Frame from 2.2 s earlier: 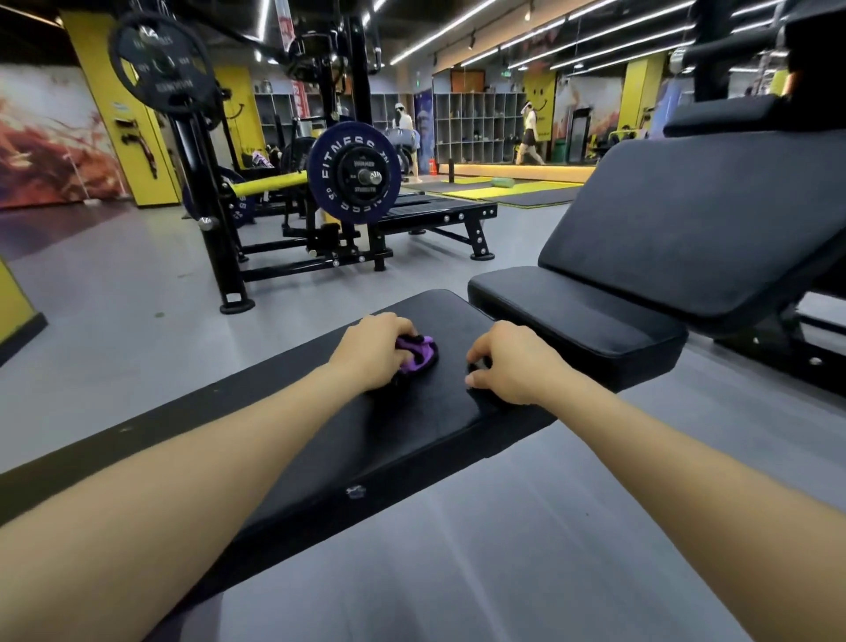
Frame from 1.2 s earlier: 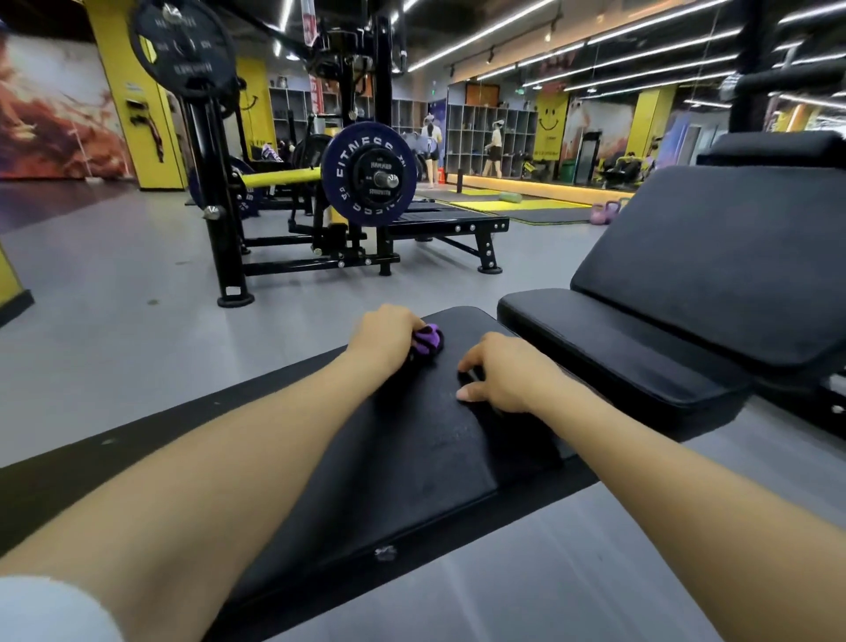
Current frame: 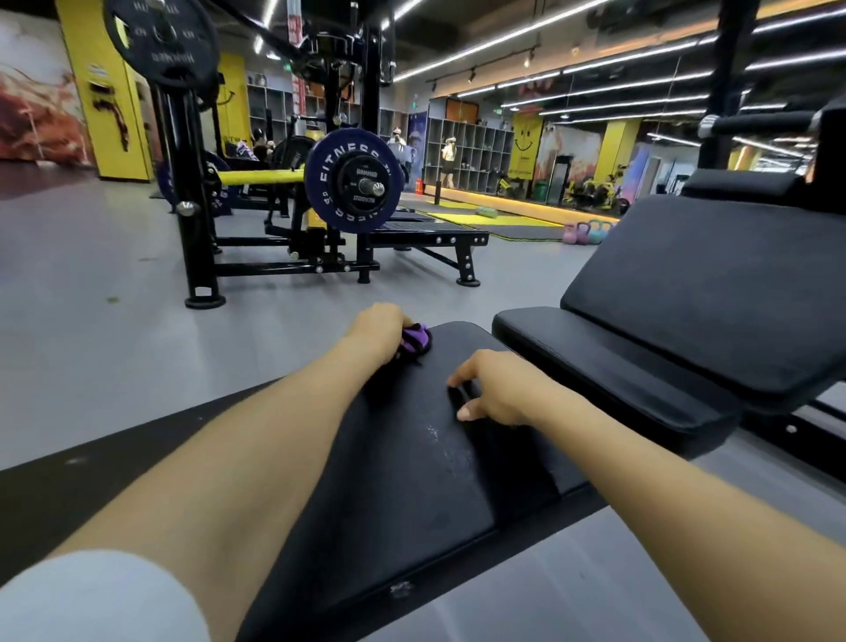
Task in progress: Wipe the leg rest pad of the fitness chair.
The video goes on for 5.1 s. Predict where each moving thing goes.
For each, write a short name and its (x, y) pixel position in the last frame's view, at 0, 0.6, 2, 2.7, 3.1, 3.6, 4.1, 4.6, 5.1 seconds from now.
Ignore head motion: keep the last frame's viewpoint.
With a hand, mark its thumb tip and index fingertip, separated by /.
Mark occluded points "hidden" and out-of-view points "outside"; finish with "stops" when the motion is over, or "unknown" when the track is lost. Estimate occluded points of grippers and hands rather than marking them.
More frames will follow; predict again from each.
purple cloth with black trim: (414, 340) (386, 366) (454, 424) (456, 436) (395, 468) (409, 496) (465, 468) (473, 467) (406, 513)
left hand: (394, 342)/(411, 338) (378, 367)/(388, 351) (422, 418)/(451, 402) (430, 431)/(459, 409) (388, 493)/(371, 418) (346, 581)/(341, 527) (343, 607)/(347, 531) (340, 603)/(349, 534) (301, 600)/(301, 544)
right hand: (455, 413)/(445, 377) (454, 412)/(442, 379) (498, 434)/(485, 415) (509, 461)/(490, 438) (407, 492)/(385, 423) (453, 478)/(416, 460) (442, 507)/(450, 485) (487, 494)/(469, 468) (414, 534)/(400, 502)

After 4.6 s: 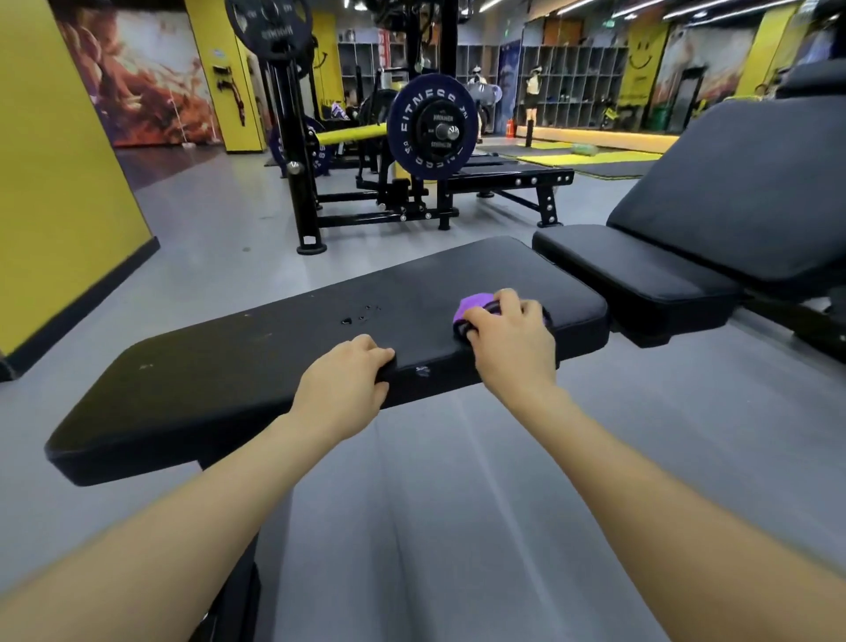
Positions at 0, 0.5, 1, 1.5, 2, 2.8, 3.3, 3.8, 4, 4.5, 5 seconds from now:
purple cloth with black trim: (477, 312) (429, 331) (426, 335) (430, 344) (389, 358) (428, 316) (388, 308) (382, 305) (428, 292) (422, 288) (409, 286)
left hand: (387, 370)/(395, 343) (367, 364)/(368, 346) (364, 361)/(369, 347) (362, 367)/(369, 349) (359, 371)/(367, 363) (339, 336)/(347, 329) (326, 345)/(336, 328) (326, 347)/(336, 329) (325, 347)/(336, 328) (327, 346)/(338, 328) (324, 336)/(333, 334)
right hand: (484, 328)/(477, 315) (431, 340)/(426, 328) (426, 346)/(422, 333) (433, 410)/(420, 380) (400, 416)/(386, 392) (430, 320)/(416, 306) (388, 315)/(376, 306) (384, 312)/(370, 300) (428, 296)/(427, 281) (425, 299)/(417, 281) (409, 292)/(404, 278)

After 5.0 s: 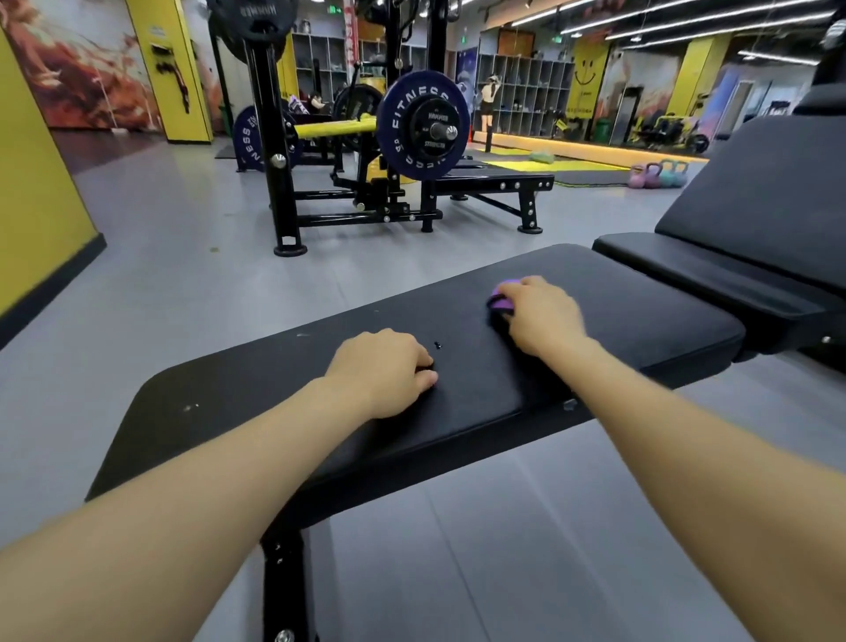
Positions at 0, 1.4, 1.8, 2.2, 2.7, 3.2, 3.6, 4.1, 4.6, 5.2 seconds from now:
purple cloth with black trim: (504, 299) (446, 298) (425, 302) (463, 287) (454, 275) (431, 275) (470, 267) (482, 272) (450, 280) (368, 302)
left hand: (435, 362)/(433, 358) (393, 333)/(391, 313) (394, 334)/(392, 312) (394, 333)/(393, 311) (394, 333)/(395, 310) (393, 337)/(392, 314) (393, 335)/(393, 313) (393, 336)/(393, 313) (329, 367)/(332, 335) (331, 365)/(333, 334)
right hand: (508, 307)/(494, 290) (446, 301)/(443, 293) (426, 307)/(421, 301) (471, 301)/(458, 283) (464, 278)/(450, 271) (439, 276)/(425, 273) (480, 270)/(463, 266) (495, 278)/(478, 269) (462, 285)/(445, 275) (379, 304)/(364, 297)

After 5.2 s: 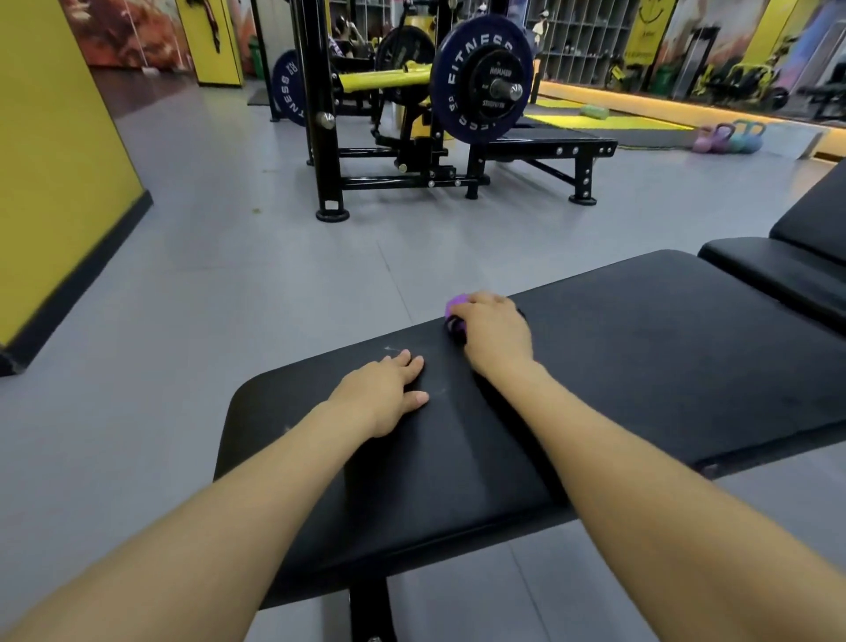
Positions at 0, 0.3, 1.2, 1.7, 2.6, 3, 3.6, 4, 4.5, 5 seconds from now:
purple cloth with black trim: (459, 315) (519, 297) (456, 359) (461, 368) (555, 373) (622, 368) (612, 397) (631, 400) (597, 388) (545, 384)
left hand: (426, 389)/(422, 350) (426, 390)/(422, 350) (425, 389)/(421, 350) (425, 389)/(421, 349) (421, 389)/(418, 360) (444, 443)/(446, 406) (441, 443)/(441, 408) (443, 445)/(442, 410) (440, 441)/(445, 403) (356, 482)/(346, 441)
right hand: (472, 320)/(453, 308) (540, 310)/(507, 291) (482, 365)/(445, 343) (482, 378)/(449, 350) (575, 400)/(548, 368) (644, 393)/(621, 358) (643, 436)/(612, 389) (665, 433)/(634, 392) (621, 412)/(594, 375) (577, 401)/(540, 373)

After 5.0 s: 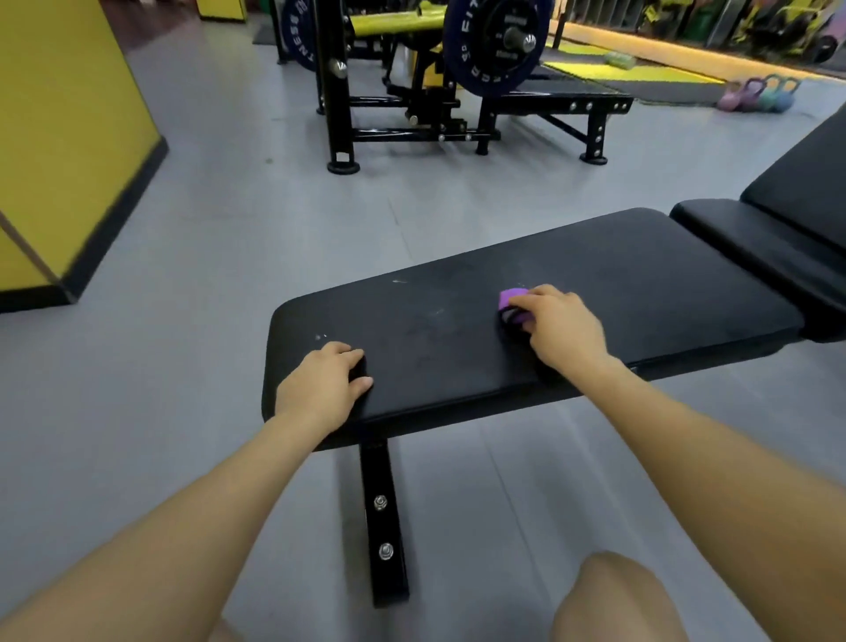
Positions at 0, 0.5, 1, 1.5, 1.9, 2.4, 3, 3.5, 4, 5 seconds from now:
purple cloth with black trim: (516, 307) (481, 326) (505, 330) (469, 331) (412, 342) (423, 320) (412, 289) (395, 303) (385, 301) (361, 311)
right hand: (538, 319)/(513, 300) (495, 337)/(475, 315) (510, 338)/(500, 313) (475, 338)/(466, 313) (425, 344)/(408, 323) (443, 326)/(421, 307) (430, 296)/(407, 283) (417, 305)/(389, 291) (406, 303)/(381, 289) (381, 314)/(353, 297)

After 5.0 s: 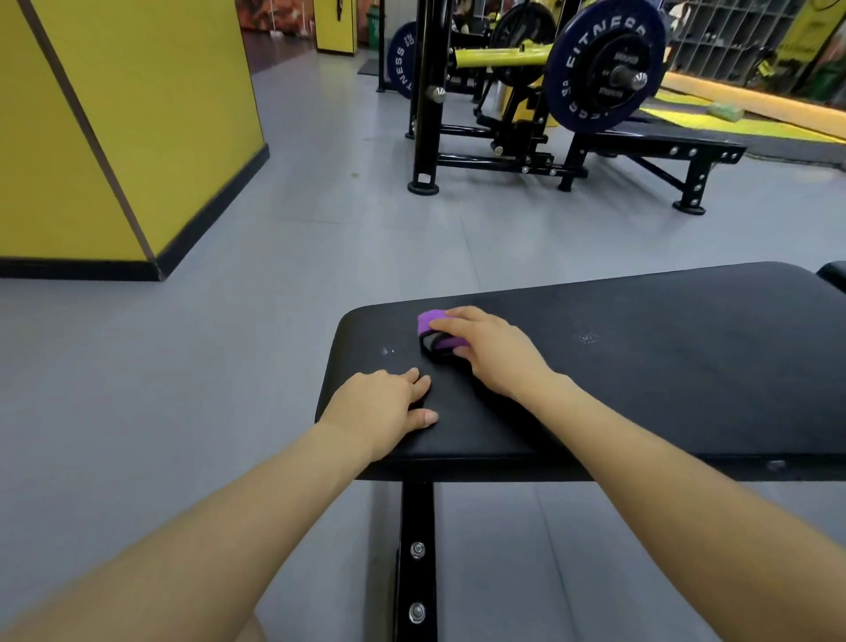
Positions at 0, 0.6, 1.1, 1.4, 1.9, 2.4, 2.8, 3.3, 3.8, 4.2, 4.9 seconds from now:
purple cloth with black trim: (438, 331) (468, 313) (385, 317) (424, 297) (429, 295) (358, 329) (358, 344) (368, 343) (389, 346) (405, 319) (437, 327)
left hand: (439, 403)/(435, 365) (415, 405)/(414, 374) (381, 405)/(357, 377) (382, 402)/(360, 371) (384, 401)/(365, 360) (383, 402)/(363, 364) (381, 403)/(363, 369) (380, 402)/(361, 366) (381, 405)/(358, 375) (382, 405)/(358, 378) (381, 403)/(355, 385)
right hand: (459, 338)/(431, 314) (488, 324)/(464, 303) (409, 320)/(379, 305) (438, 303)/(418, 293) (446, 298)/(423, 289) (380, 325)/(349, 317) (383, 347)/(345, 331) (390, 345)/(354, 327) (411, 352)/(378, 330) (427, 325)/(402, 311) (460, 331)/(430, 313)

